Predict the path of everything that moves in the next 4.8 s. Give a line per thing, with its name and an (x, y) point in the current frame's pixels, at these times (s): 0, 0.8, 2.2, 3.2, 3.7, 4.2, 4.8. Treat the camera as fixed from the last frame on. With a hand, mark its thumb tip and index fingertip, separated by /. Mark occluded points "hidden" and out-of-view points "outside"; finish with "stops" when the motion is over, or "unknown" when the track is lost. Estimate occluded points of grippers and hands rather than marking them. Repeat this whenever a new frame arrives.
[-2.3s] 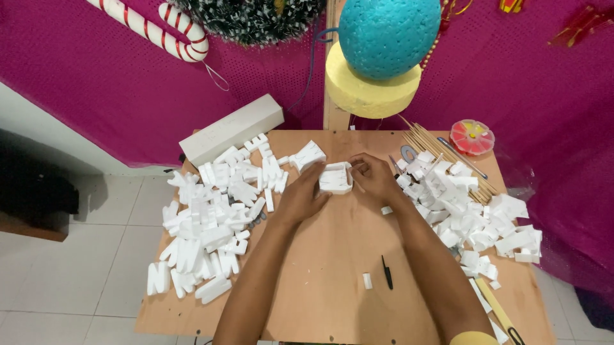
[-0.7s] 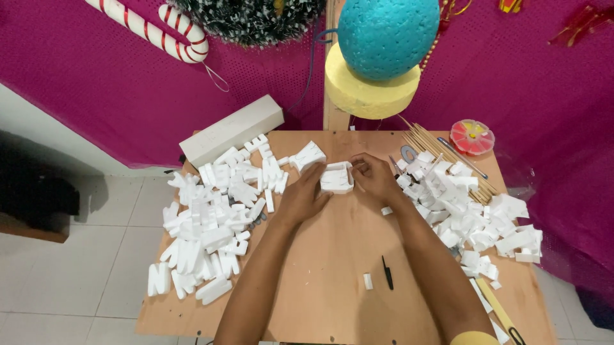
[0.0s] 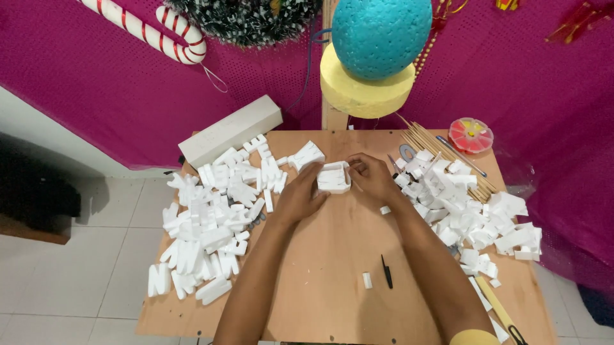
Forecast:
left hand: (327, 195)/(324, 162) (327, 195)/(323, 162) (323, 195)/(320, 162) (323, 194)/(319, 161) (321, 192)/(318, 161) (323, 191)/(318, 160) (324, 184)/(313, 155)

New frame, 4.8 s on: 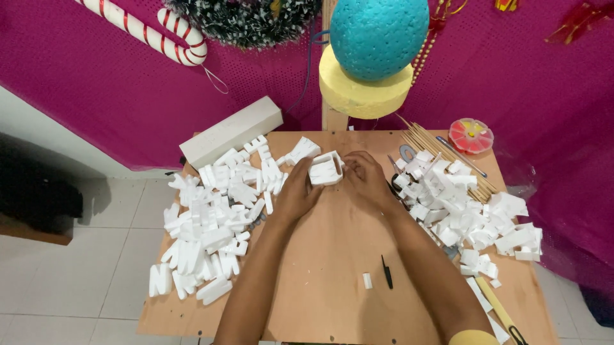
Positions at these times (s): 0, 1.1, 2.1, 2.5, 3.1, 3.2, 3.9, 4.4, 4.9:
white foam block with letter outline: (325, 169) (334, 156) (358, 242) (354, 232) (346, 222) stops
left hand: (324, 185)/(313, 156) (324, 187)/(311, 155) (321, 225)/(335, 212) (346, 244)/(343, 222) (342, 240)/(335, 214) (341, 241)/(334, 215) (342, 241)/(335, 215) (342, 241)/(336, 217) (342, 243)/(338, 223)
right hand: (347, 169)/(342, 157) (350, 161)/(355, 147) (372, 230)/(368, 215) (367, 223)/(368, 200) (357, 232)/(363, 211) (356, 233)/(364, 211) (358, 235)/(364, 215) (354, 237)/(360, 217) (357, 240)/(362, 216)

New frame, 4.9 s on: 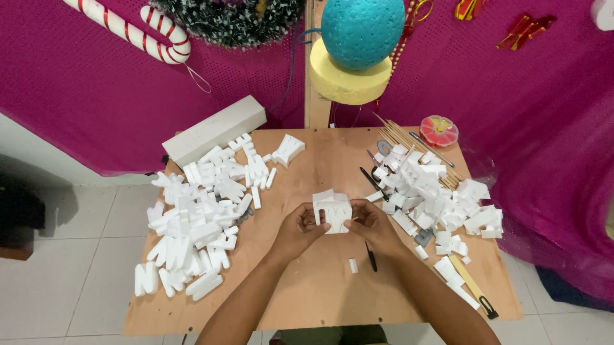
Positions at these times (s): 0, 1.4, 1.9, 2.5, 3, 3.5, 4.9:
white foam block with letter outline: (332, 212) (333, 212) (332, 213) (332, 216) (331, 216) (326, 224) (324, 227)
right hand: (342, 226)/(346, 205) (340, 223)/(344, 202) (341, 223)/(344, 202) (344, 225)/(347, 205) (343, 227)/(347, 206) (339, 230)/(340, 210) (336, 233)/(336, 215)

